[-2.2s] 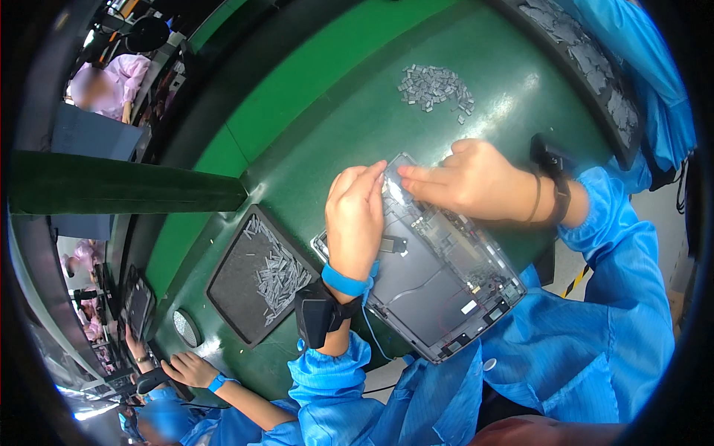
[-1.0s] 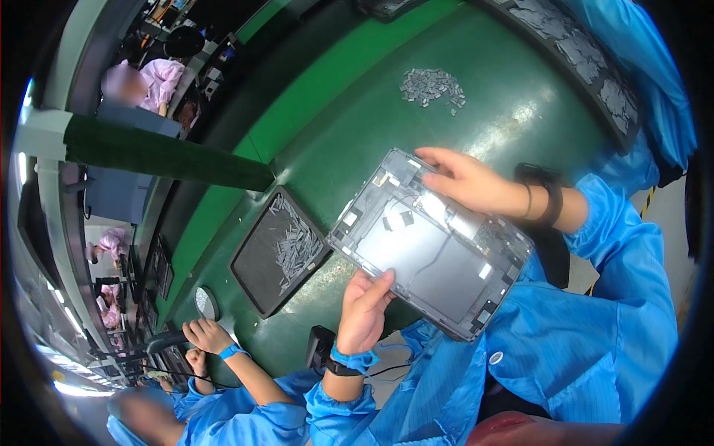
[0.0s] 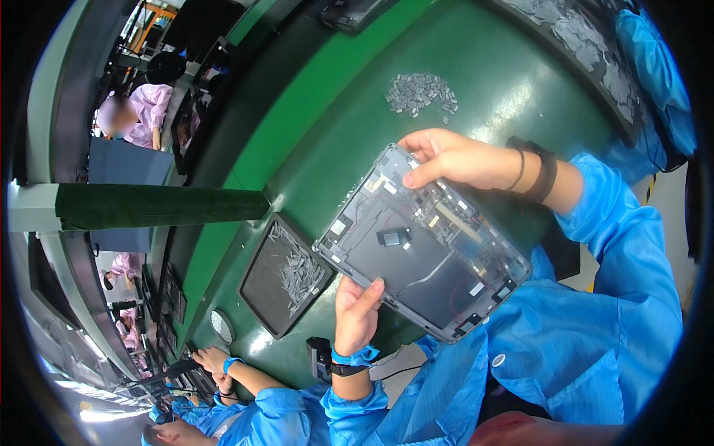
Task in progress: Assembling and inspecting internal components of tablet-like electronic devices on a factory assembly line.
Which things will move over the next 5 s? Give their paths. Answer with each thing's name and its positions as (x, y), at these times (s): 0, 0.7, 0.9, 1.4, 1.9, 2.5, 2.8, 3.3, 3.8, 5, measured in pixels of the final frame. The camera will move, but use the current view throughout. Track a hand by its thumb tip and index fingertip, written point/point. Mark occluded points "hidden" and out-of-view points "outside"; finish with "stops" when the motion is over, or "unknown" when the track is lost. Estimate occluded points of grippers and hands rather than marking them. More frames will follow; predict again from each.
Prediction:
open gray tablet chassis: (422, 243) (285, 120) (270, 116) (256, 129) stops
open gray tablet chassis: (355, 11) (355, 11) (361, 3) (353, 1) (398, 140) (420, 246) stops
left hand: (379, 281)/(372, 254) (275, 150)/(281, 146) (259, 144)/(264, 145) (281, 133)/(281, 134) (386, 170)/(371, 155) (399, 286)/(377, 262) (368, 286)/(356, 275) (313, 272)/(310, 267) (312, 277)/(307, 270) (304, 266)/(299, 263)
right hand: (404, 183)/(385, 168) outside outside outside (522, 148)/(496, 124) (415, 180)/(396, 169) (456, 220)/(436, 208) (467, 113)/(465, 108) (460, 118)/(460, 110) (393, 146)/(390, 138)

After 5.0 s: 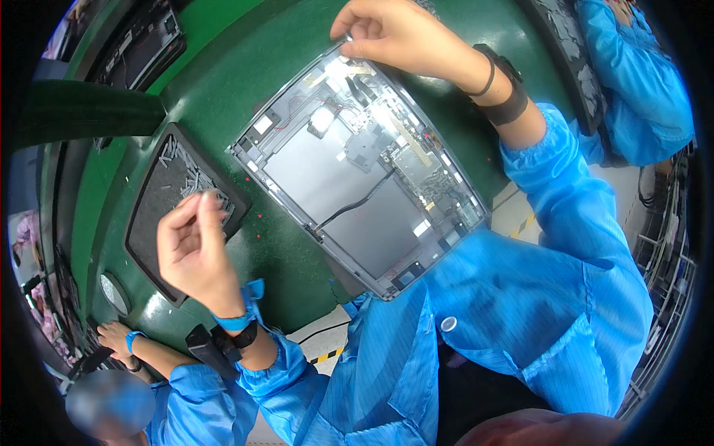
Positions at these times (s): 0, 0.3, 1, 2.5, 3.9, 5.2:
small gray strip: (215, 197) (316, 132) (312, 108) (317, 64) hidden hidden
left hand: (203, 200)/(196, 195) (312, 148)/(302, 129) (307, 136)/(285, 110) (310, 70)/(307, 62) (332, 69)/(336, 64) (287, 180)/(240, 144)
right hand: (348, 48)/(345, 40) (356, 52)/(348, 43) (341, 89)/(328, 83) (328, 51)/(324, 46) (392, 113)/(366, 107) (381, 88)/(336, 72)

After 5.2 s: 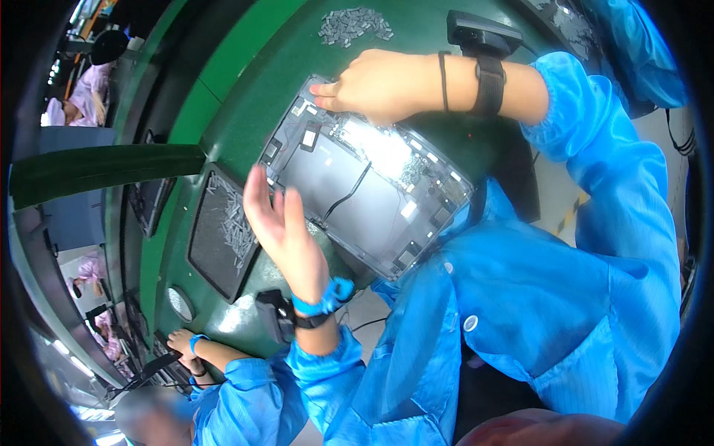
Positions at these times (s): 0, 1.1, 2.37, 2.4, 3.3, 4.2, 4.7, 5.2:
open gray tablet chassis: (359, 178) (226, 44) (195, 78) stops
open gray tablet chassis: hidden outside outside outside (356, 183) stops
left hand: (292, 190)/(255, 170) (207, 74)/(213, 69) (318, 119)/(317, 103) (321, 111)/(319, 95) (346, 230)/(328, 192) (244, 239)/(245, 235) (240, 241)/(239, 237) (248, 216)/(243, 215)
right hand: (364, 99)/(326, 96) outside outside outside (386, 82)/(354, 70) (396, 69)/(383, 64) (381, 45)/(379, 39) (347, 63)/(344, 57)

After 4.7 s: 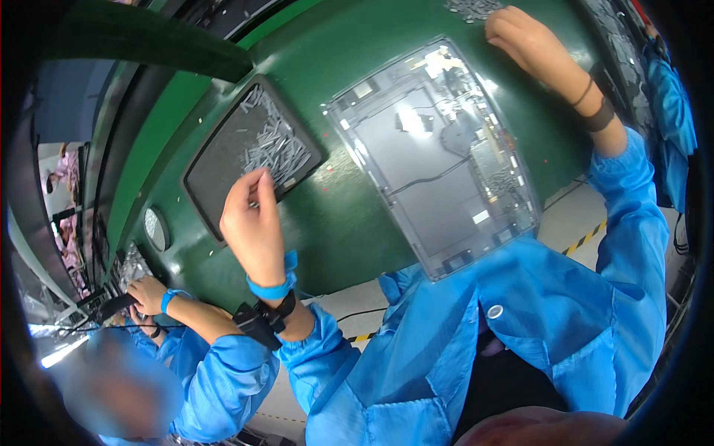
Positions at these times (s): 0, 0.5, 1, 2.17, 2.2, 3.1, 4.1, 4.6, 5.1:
small gray strip: hidden hidden (289, 142) (413, 99) (412, 100) (418, 52) (414, 50) hidden hidden
left hand: (263, 178)/(261, 173) (282, 151)/(276, 148) (280, 145)/(282, 139) (398, 121)/(392, 99) (397, 122)/(392, 99) (408, 58)/(402, 50) (407, 57)/(403, 50) (407, 55)/(403, 47) (446, 152)/(430, 138)
right hand: (496, 40)/(498, 35) (471, 41)/(467, 33) (443, 45)/(443, 42) (438, 89)/(432, 76) (435, 95)/(429, 83) (431, 53)/(438, 44) (427, 50)/(430, 45) (425, 54)/(427, 46) (436, 37)/(435, 31)

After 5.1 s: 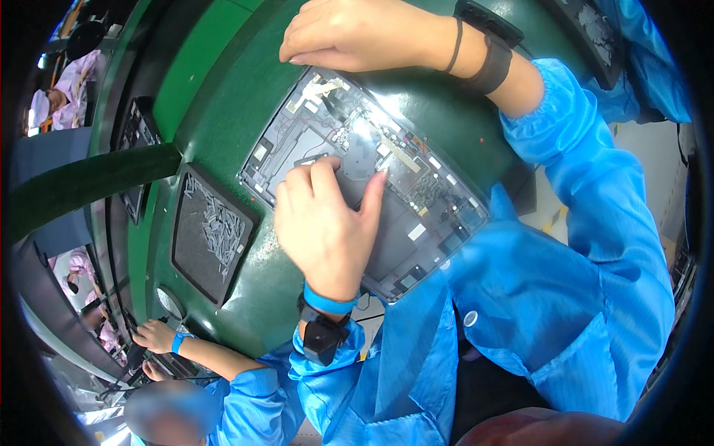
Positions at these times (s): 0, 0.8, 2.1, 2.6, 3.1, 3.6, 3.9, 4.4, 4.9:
open gray tablet chassis: (364, 184) (359, 185) (358, 181) (362, 183) (363, 189) (346, 182) (320, 174) (203, 46) (194, 54)
left hand: (363, 173)/(336, 170) (289, 80)/(294, 73) (288, 93)/(292, 73) (287, 97)/(297, 75) (262, 130)/(252, 92) (314, 246)/(310, 216) (301, 225)/(300, 199) (202, 47)/(206, 45) (180, 25)/outside
right hand: (303, 65)/(301, 58) (357, 102)/(336, 100) (349, 102)/(334, 97) (341, 102)/(337, 95) (361, 110)/(319, 97) (385, 150)/(363, 106) (355, 58)/(329, 38) (343, 28)/(331, 31) (334, 95)/(326, 99)

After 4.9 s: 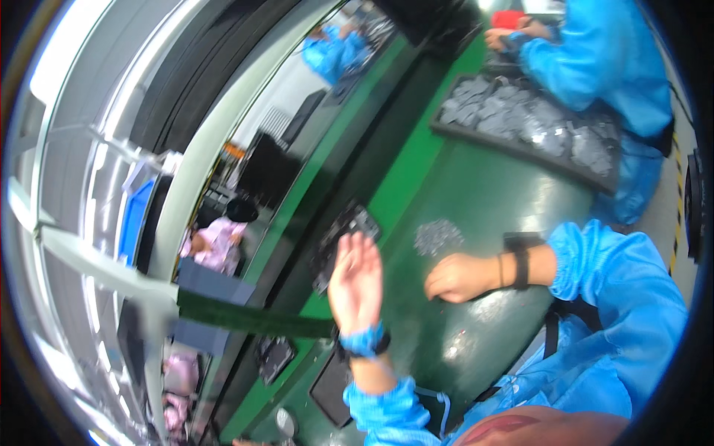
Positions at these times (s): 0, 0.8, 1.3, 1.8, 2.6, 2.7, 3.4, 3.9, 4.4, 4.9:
open gray tablet chassis: hidden hidden hidden (377, 147) (377, 147) (384, 138) (355, 188) (414, 310) (456, 347) (448, 339)
left hand: (345, 256)/(345, 238) (433, 363)/(438, 357) (436, 373)/(442, 367) (436, 369)/(441, 363) (438, 368)/(439, 362) (440, 367)/(439, 361) (439, 337)/(438, 328) (415, 331)/(407, 316) (445, 373)/(433, 352) (429, 389)/(418, 373)
right hand: (441, 293)/(436, 296) (438, 301)/(434, 305) (434, 327)/(430, 332) (430, 320)/(421, 326) (424, 83)/(435, 76) (428, 86)/(439, 77) (409, 126)/(407, 127) (518, 252)/(503, 237) (439, 288)/(422, 271) (461, 316)/(459, 310)

